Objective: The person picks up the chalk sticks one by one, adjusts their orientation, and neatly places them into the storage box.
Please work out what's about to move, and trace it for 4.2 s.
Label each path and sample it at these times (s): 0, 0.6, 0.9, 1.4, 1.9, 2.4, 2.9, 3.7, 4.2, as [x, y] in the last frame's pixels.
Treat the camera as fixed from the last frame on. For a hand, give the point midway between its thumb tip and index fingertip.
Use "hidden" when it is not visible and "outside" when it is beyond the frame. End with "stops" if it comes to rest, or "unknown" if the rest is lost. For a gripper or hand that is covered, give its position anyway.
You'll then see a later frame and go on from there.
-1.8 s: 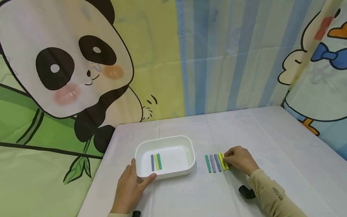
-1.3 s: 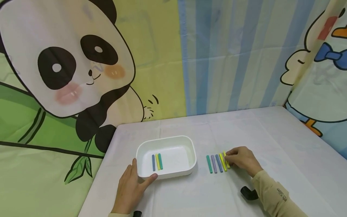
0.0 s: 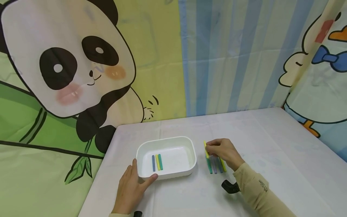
pale yellow chalk stick: [206, 149] [186, 149] [181, 150] [172, 153] [167, 155] [164, 159] [163, 161] stops
right hand: [205, 148] [185, 147] [179, 149] [170, 151] [166, 154] [162, 159] [160, 161] [160, 158] [164, 158]

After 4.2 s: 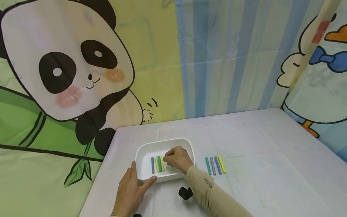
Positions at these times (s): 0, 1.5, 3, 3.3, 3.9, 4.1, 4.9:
bright yellow chalk stick: [222, 164] [222, 164] [222, 164] [222, 164] [222, 164] [222, 164] [216, 157]
right hand: [163, 159] [191, 150] [220, 159] [220, 161] [220, 161] [220, 162] [215, 153]

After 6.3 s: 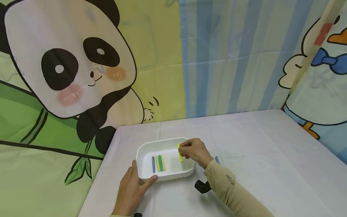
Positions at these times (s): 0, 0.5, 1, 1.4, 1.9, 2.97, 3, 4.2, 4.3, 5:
bright yellow chalk stick: [180, 153] [171, 155] [168, 159] [166, 161] stops
right hand: [178, 150] [169, 152] [165, 157] [164, 159] [162, 161] [163, 161] [164, 161] [168, 160] [169, 159] [175, 155]

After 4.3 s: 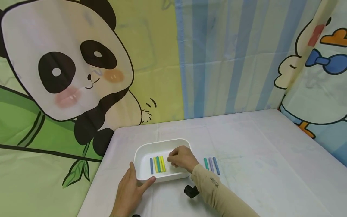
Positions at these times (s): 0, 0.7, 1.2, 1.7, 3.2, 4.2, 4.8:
blue chalk stick: [216, 166] [216, 166] [216, 166] [216, 166] [217, 165] [211, 155] [195, 156]
right hand: [166, 160] [173, 156] [183, 152] [205, 153] [215, 162] [210, 152] [195, 153]

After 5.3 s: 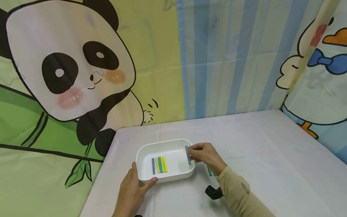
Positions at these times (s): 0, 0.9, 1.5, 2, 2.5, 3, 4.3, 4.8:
blue chalk stick: [188, 155] [176, 153] [171, 156] [169, 161] stops
right hand: [186, 152] [175, 150] [170, 154] [167, 159] [167, 161] [166, 161] [169, 154] [178, 152]

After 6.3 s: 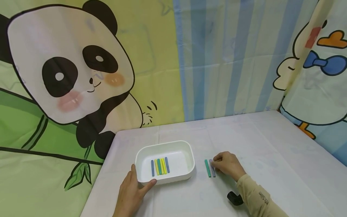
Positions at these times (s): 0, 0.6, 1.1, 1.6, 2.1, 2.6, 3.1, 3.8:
purple chalk stick: [212, 168] [212, 168] [212, 167] [211, 162] [204, 154] [191, 152] [182, 151] [175, 154]
right hand: [212, 164] [211, 165] [211, 163] [210, 159] [203, 150] [190, 148] [181, 148] [174, 151]

